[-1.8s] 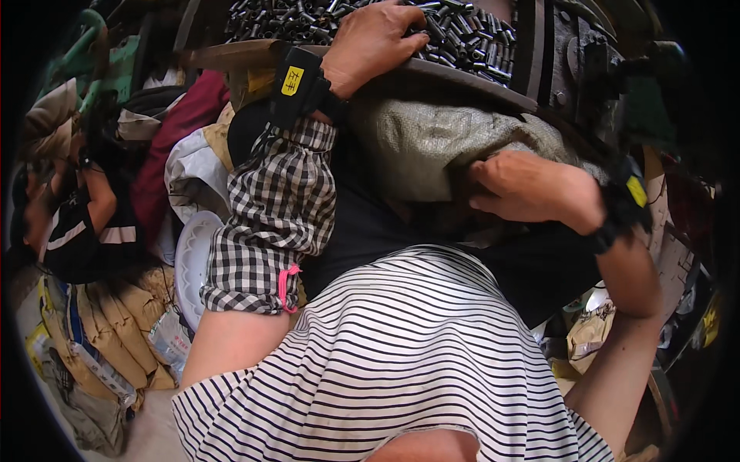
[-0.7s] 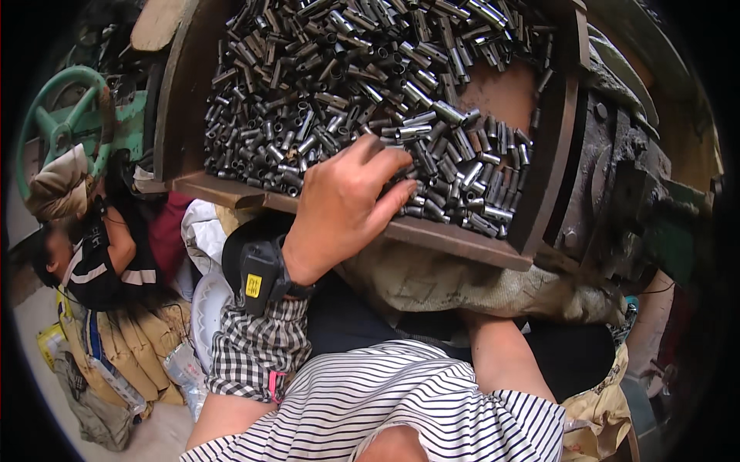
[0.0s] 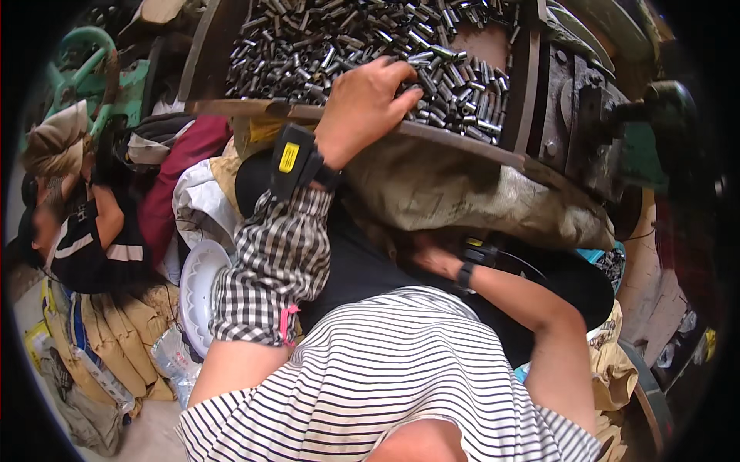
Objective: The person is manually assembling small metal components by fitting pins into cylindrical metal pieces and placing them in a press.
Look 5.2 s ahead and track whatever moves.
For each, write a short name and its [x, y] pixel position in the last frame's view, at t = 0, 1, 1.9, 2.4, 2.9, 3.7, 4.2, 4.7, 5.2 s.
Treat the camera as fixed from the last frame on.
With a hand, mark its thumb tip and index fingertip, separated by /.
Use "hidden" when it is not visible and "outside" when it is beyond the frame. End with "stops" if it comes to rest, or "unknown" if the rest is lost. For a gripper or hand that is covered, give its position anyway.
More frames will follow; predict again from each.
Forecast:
left hand: [415, 91]/[405, 77] [415, 90]/[408, 80] [419, 106]/[410, 92] [422, 105]/[411, 90] [421, 115]/[410, 97] [421, 98]/[421, 81] [428, 106]/[421, 92] [434, 109]/[430, 95] [414, 115]/[410, 96]
right hand: [404, 255]/[407, 245] [444, 227]/[457, 215] [418, 278]/[421, 273] [423, 256]/[426, 252] [422, 239]/[425, 234] [432, 235]/[435, 227] [523, 277]/[527, 266] [522, 256]/[535, 242] [527, 178]/[533, 165]

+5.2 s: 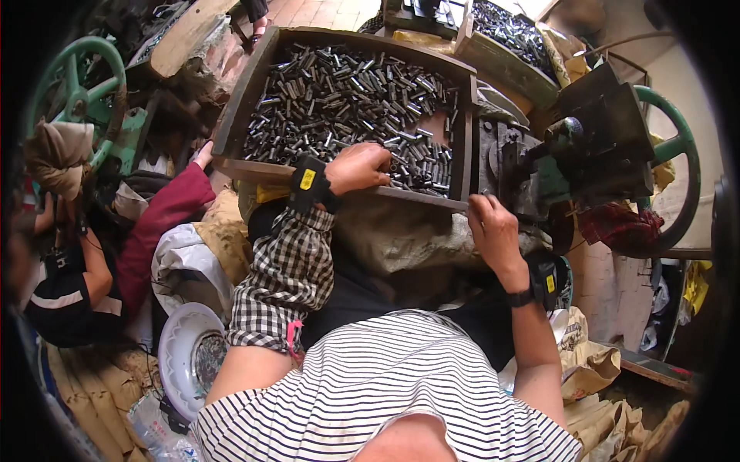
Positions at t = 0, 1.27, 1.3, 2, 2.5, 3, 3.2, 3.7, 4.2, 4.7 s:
hollow metal cylinder: hidden [456, 178] [457, 178] [452, 174] [457, 174] [450, 181] [456, 175] [450, 175] [450, 174] [439, 185]
left hand: [386, 182]/[381, 168] [418, 176]/[412, 166] [417, 176]/[411, 166] [407, 181]/[408, 170] [442, 171]/[435, 179] [442, 189]/[438, 184] [440, 177]/[433, 169] [435, 167]/[438, 168] [438, 164]/[440, 168] [445, 195]/[446, 179]
right hand: [471, 212]/[473, 202] [456, 185]/[461, 179] [456, 185]/[461, 178] [450, 182]/[457, 175] [457, 174]/[456, 173] [456, 172]/[456, 171] [463, 169]/[462, 170] [463, 171]/[457, 174] [462, 171]/[457, 175] [450, 179]/[449, 183]

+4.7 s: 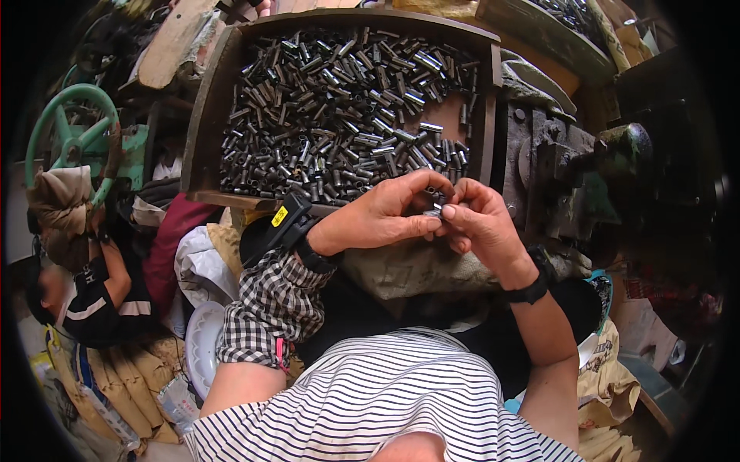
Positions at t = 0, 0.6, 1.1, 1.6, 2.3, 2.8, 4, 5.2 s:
hollow metal cylinder: [436, 211] [374, 149] [396, 163] [414, 175] [415, 169] [418, 161] [419, 163] [407, 156]
hollow metal cylinder: hidden hidden hidden [448, 177] [463, 175] [452, 177] [453, 183] [460, 178]
left hand: [440, 229]/[448, 202] [366, 140]/[376, 129] [414, 181]/[415, 168] [424, 182]/[423, 172] [440, 174]/[440, 181] [432, 172]/[439, 167] [435, 168]/[439, 173] [424, 160]/[430, 159]
right hand: [451, 205]/[452, 207] [444, 132]/[443, 127] [460, 192]/[464, 175] [456, 190]/[455, 177] [474, 176]/[471, 169] [470, 172]/[461, 177] [470, 170]/[463, 179] [474, 173]/[470, 177]

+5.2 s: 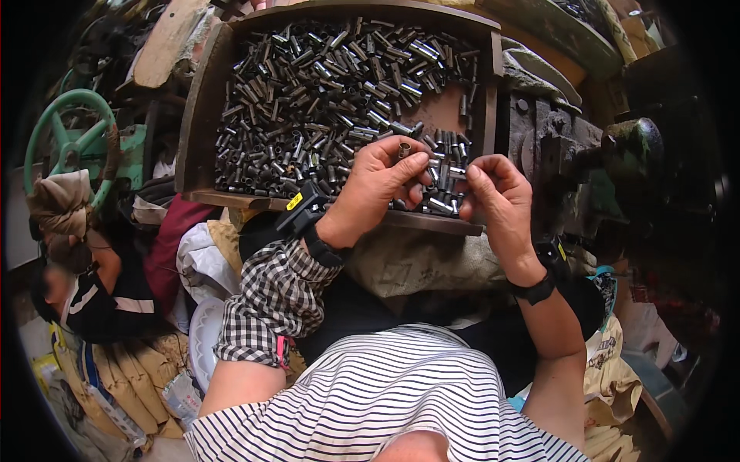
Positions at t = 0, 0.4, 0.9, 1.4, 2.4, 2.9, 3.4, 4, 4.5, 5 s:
hollow metal cylinder: [404, 150] [411, 157] [408, 160] hidden hidden hidden [418, 165] [414, 174] stops
hollow metal cylinder: [459, 172] [452, 174] [446, 179] [443, 194] hidden hidden [426, 159] [428, 171] stops
left hand: [422, 154]/[428, 153] [429, 161]/[436, 162] [429, 162]/[432, 170] [440, 198]/[446, 172] [409, 172]/[415, 157] [426, 177]/[422, 163] [441, 173]/[437, 167] [447, 181]/[445, 176] stops
right hand: [474, 168]/[470, 172] [470, 169]/[465, 172] [465, 175]/[463, 177] [455, 183]/[460, 189] [460, 152]/[467, 140] [463, 190]/[472, 177] [466, 177]/[461, 157] [475, 167]/[475, 169] [477, 168]/[475, 172] [474, 171]/[470, 178]

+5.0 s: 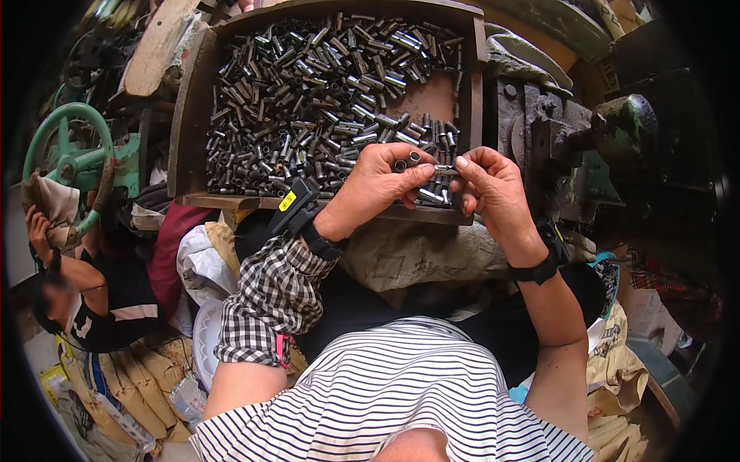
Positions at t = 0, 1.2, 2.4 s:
hollow metal cylinder: [399, 165] [394, 159] [401, 242]
hollow metal cylinder: [413, 158] [406, 152] [413, 239]
hollow metal cylinder: [447, 170] [449, 167] [443, 253]
left hand: [434, 168]/[434, 169] [429, 165]/[432, 161] [433, 250]/[438, 242]
right hand: [463, 159]/[460, 166] [468, 157]/[464, 164] [456, 255]/[455, 252]

